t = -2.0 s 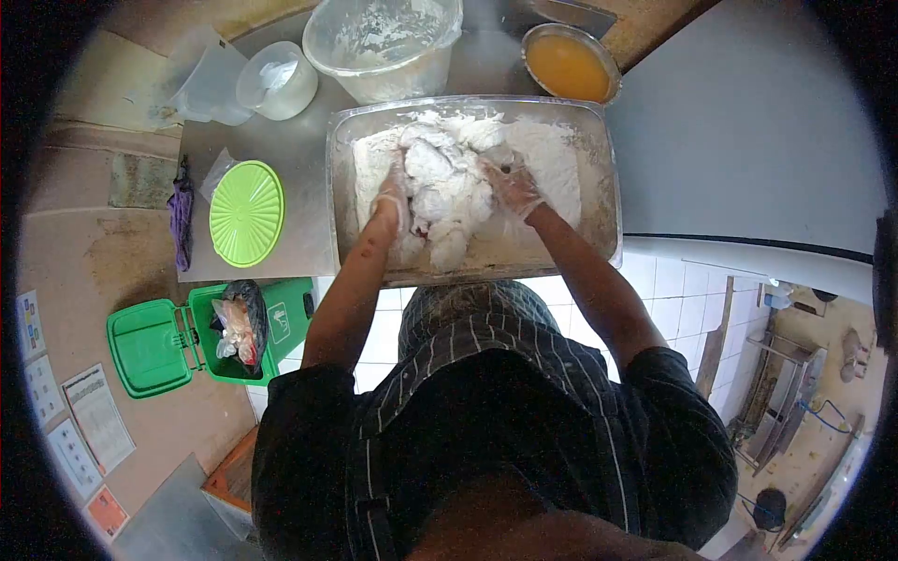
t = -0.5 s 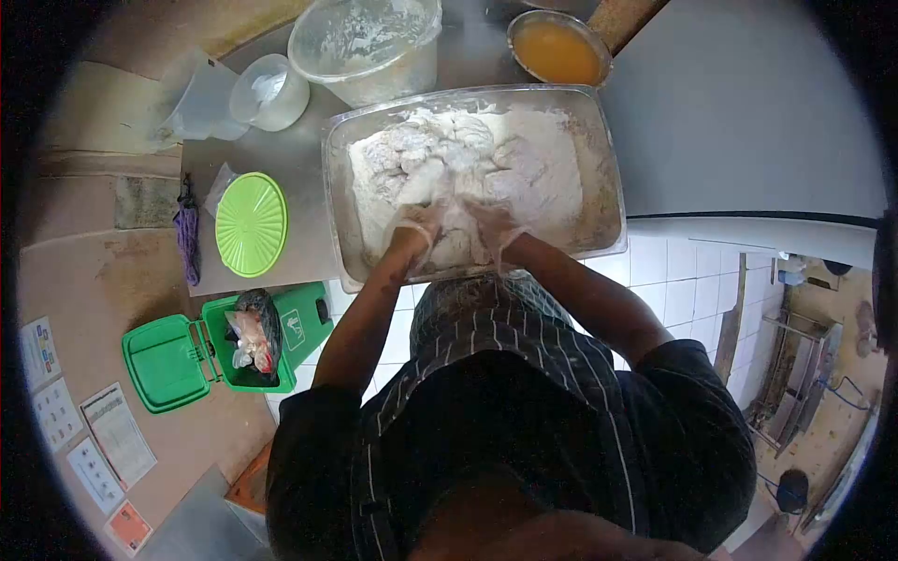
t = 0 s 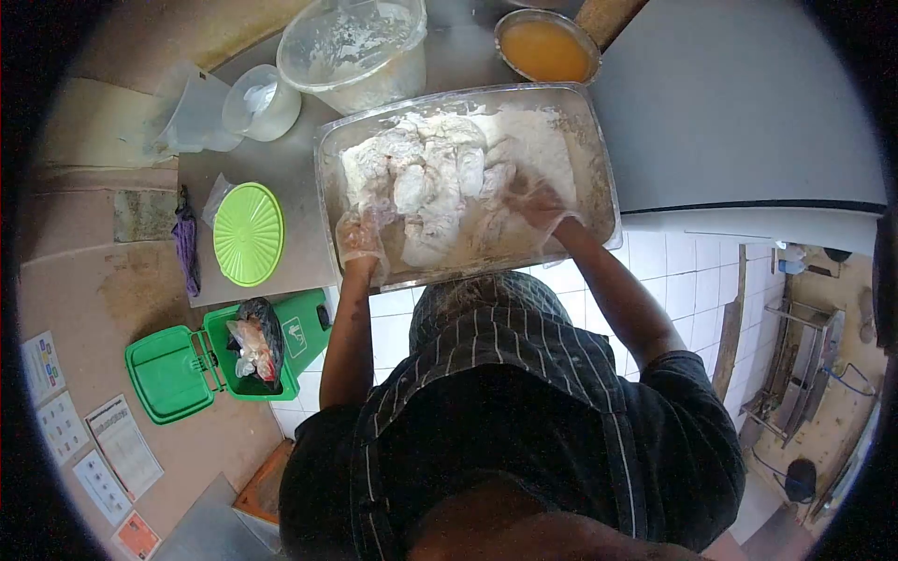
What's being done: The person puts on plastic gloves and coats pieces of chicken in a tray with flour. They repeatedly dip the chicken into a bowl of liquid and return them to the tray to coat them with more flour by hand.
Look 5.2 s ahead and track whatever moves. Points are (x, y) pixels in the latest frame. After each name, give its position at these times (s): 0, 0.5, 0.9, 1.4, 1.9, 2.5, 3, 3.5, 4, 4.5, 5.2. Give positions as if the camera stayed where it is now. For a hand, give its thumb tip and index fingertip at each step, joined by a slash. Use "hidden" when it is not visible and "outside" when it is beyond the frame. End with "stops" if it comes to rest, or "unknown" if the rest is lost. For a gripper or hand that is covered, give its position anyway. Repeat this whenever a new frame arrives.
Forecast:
bunch of chicken pieces: (456, 182) (501, 186) (532, 193) (587, 206) (565, 179) (582, 186) (583, 194) (581, 173) (613, 184) (564, 176) (571, 205)
left hand: (377, 221)/(369, 213) (456, 180)/(454, 157) (537, 167)/(540, 176) (527, 172)/(512, 143) (530, 165)/(533, 164) (500, 161)/(493, 146) (468, 183)/(462, 165) (516, 209)/(511, 186) (526, 195)/(528, 177) (546, 204)/(545, 177) (477, 224)/(483, 203)
right hand: (500, 195)/(507, 173) (533, 169)/(515, 168) (559, 193)/(552, 177) (608, 188)/(593, 180) (620, 173)/(587, 155) (622, 174)/(590, 158) (625, 181)/(590, 165) (625, 164)/(584, 144) (648, 168)/(619, 150) (599, 159)/(569, 143) (569, 218)/(555, 200)

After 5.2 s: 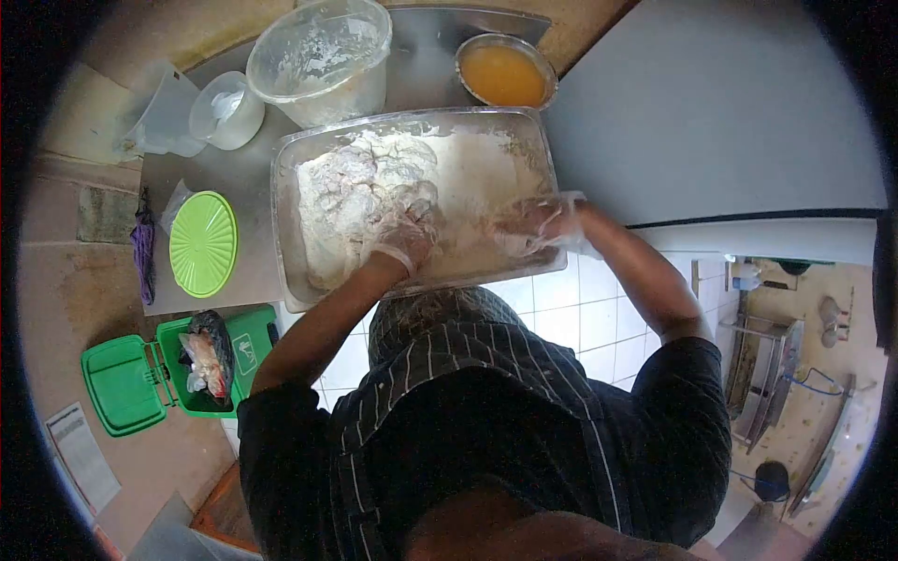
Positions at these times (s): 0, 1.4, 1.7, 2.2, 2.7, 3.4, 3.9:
bunch of chicken pieces: (516, 224) (498, 76) (513, 62) (528, 55) (502, 173) (491, 156) (491, 156)
left hand: (424, 242)/(431, 223) (366, 284)/(357, 275) (363, 284)/(356, 266) (395, 257)/(390, 235) (425, 157)/(426, 145) (409, 152)/(406, 145) (429, 138)/(442, 123)
right hand: (514, 237)/(501, 220) (486, 38)/(481, 60) (510, 19)/(496, 42) (535, 6)/(515, 26) (537, 111)/(530, 127) (543, 161)/(520, 163) (517, 160)/(488, 140)

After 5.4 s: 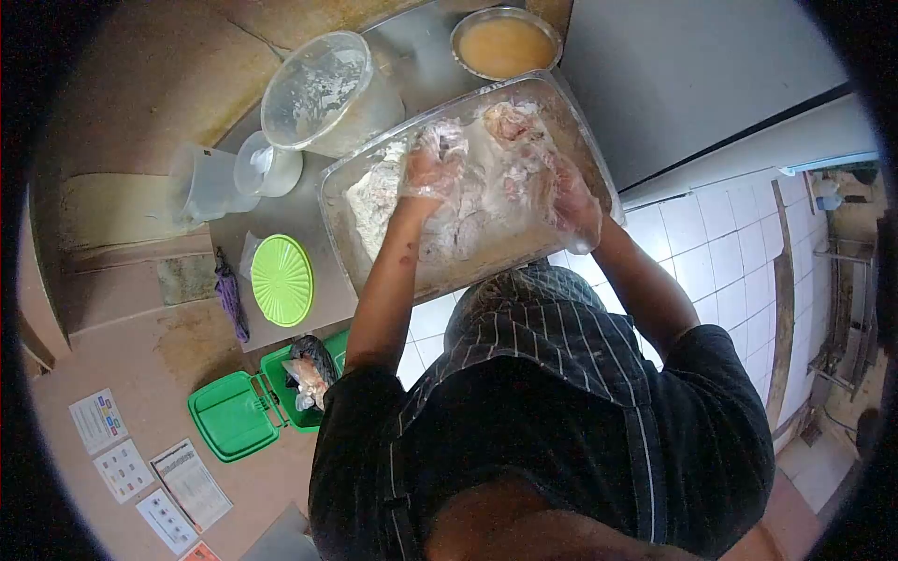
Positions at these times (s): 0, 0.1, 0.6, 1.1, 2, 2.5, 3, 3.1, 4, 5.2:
bunch of chicken pieces: (526, 182) (544, 180) (548, 180) (535, 192) (544, 175) (517, 87) (498, 32) (497, 36) (496, 47) (510, 36)
left hand: (474, 160)/(468, 138) (470, 168)/(462, 149) (480, 186)/(475, 161) (502, 222)/(500, 187) (425, 210)/(417, 196) (361, 263)/(357, 255) (352, 285)/(350, 277) (355, 287)/(353, 280) (374, 294)/(370, 286) (368, 297)/(362, 287)
right hand: (544, 150)/(516, 149) (554, 157)/(533, 152) (581, 160)/(544, 154) (575, 176)/(537, 154) (536, 183)/(525, 163) (505, 32)/(504, 48) (475, 4)/(480, 11) (472, 18)/(478, 19) (465, 35)/(478, 46) (490, 4)/(501, 17)

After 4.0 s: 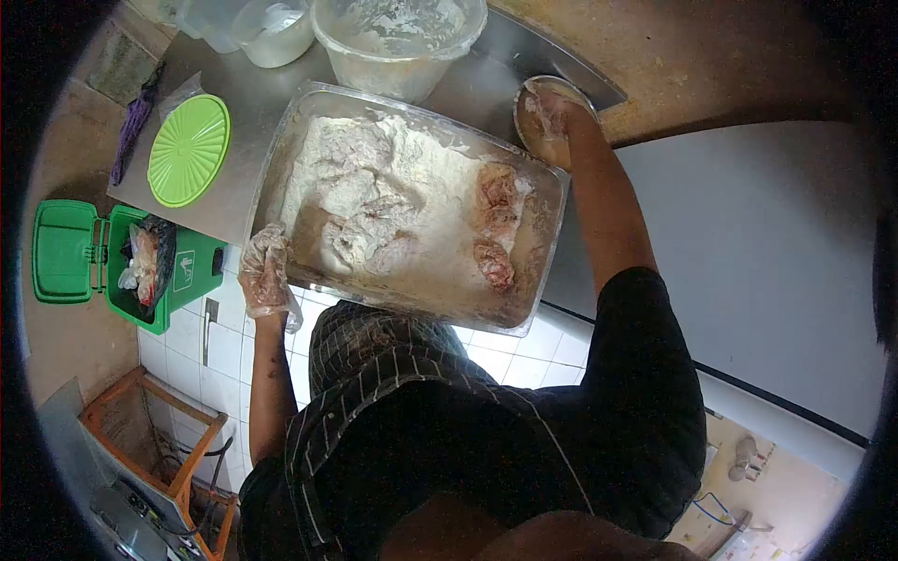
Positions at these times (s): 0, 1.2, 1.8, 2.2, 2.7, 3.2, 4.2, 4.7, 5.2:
bunch of chicken pieces: (544, 115) (575, 129) (576, 120) (594, 135) (522, 212) (507, 241) stops
left hand: (273, 251)/(274, 238) (267, 252)/(267, 235) (259, 256)/(262, 243) (257, 257)/(258, 246) (261, 247)/(265, 234) (259, 259)/(258, 246) (268, 249)/(272, 235) (410, 264)/(414, 230) (493, 316)/(499, 294)
right hand: (535, 84)/(531, 99) (591, 95)/(582, 108) (584, 95)/(592, 104) (616, 127)/(607, 129) (531, 205)/(531, 184) (534, 133)/(549, 107) (576, 125)/(574, 112) (514, 206)/(531, 177) (499, 213)/(512, 189)

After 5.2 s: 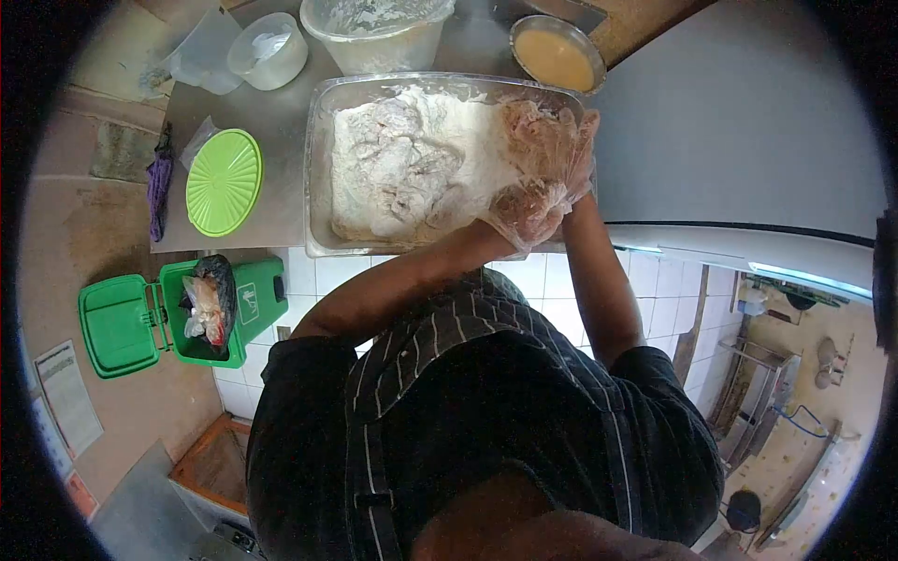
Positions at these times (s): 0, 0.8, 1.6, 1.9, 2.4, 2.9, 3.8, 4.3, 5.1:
bunch of chicken pieces: hidden (467, 164) (534, 211) (520, 189) (534, 181) (533, 151) (527, 190) (572, 39) (555, 49)
left hand: (558, 219)/(557, 200) (459, 151)/(466, 149) (468, 210)/(466, 190) (510, 204)/(509, 178) (412, 121)/(402, 101) (487, 162)/(496, 144) (324, 189)/(322, 177) (295, 233)/(293, 226) (313, 248)/(312, 243)
right hand: (532, 136)/(536, 110) (500, 166)/(490, 144) (577, 206)/(545, 180) (539, 193)/(519, 173) (578, 169)/(541, 158) (577, 138)/(538, 114) (517, 199)/(499, 176) (577, 7)/(561, 21) (538, 25)/(535, 40)

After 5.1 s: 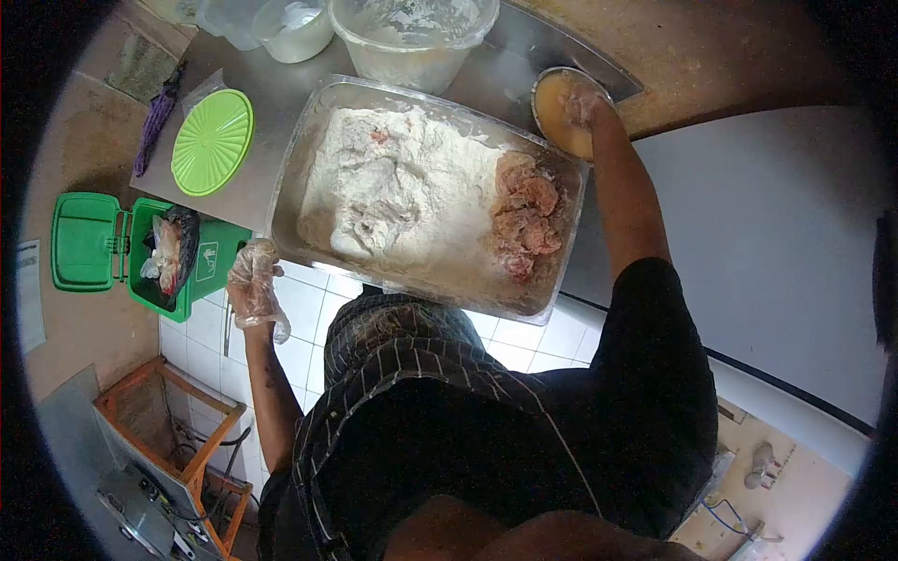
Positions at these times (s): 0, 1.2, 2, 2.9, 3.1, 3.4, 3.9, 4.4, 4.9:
bunch of chicken pieces: (578, 108) (586, 156) (475, 267) hidden hidden hidden hidden hidden hidden
flour-coated chicken pieces: (376, 208) (376, 208) (384, 191) (434, 223) (438, 246) (462, 251) (443, 230) (417, 197) (417, 259)
left hand: (264, 252)/(266, 245) (290, 223)/(293, 214) (390, 244)/(402, 213) (430, 226)/(426, 204) (430, 222)/(436, 196) (396, 222)/(385, 203) (396, 218)/(404, 203) (388, 186)/(397, 174) (418, 228)/(426, 228)
right hand: (569, 79)/(561, 93) (621, 112)/(592, 124) (505, 265)/(514, 237) (436, 232)/(419, 222) (456, 243)/(437, 230) (497, 240)/(465, 227) (512, 243)/(479, 219) (477, 252)/(468, 214) (439, 270)/(440, 233)

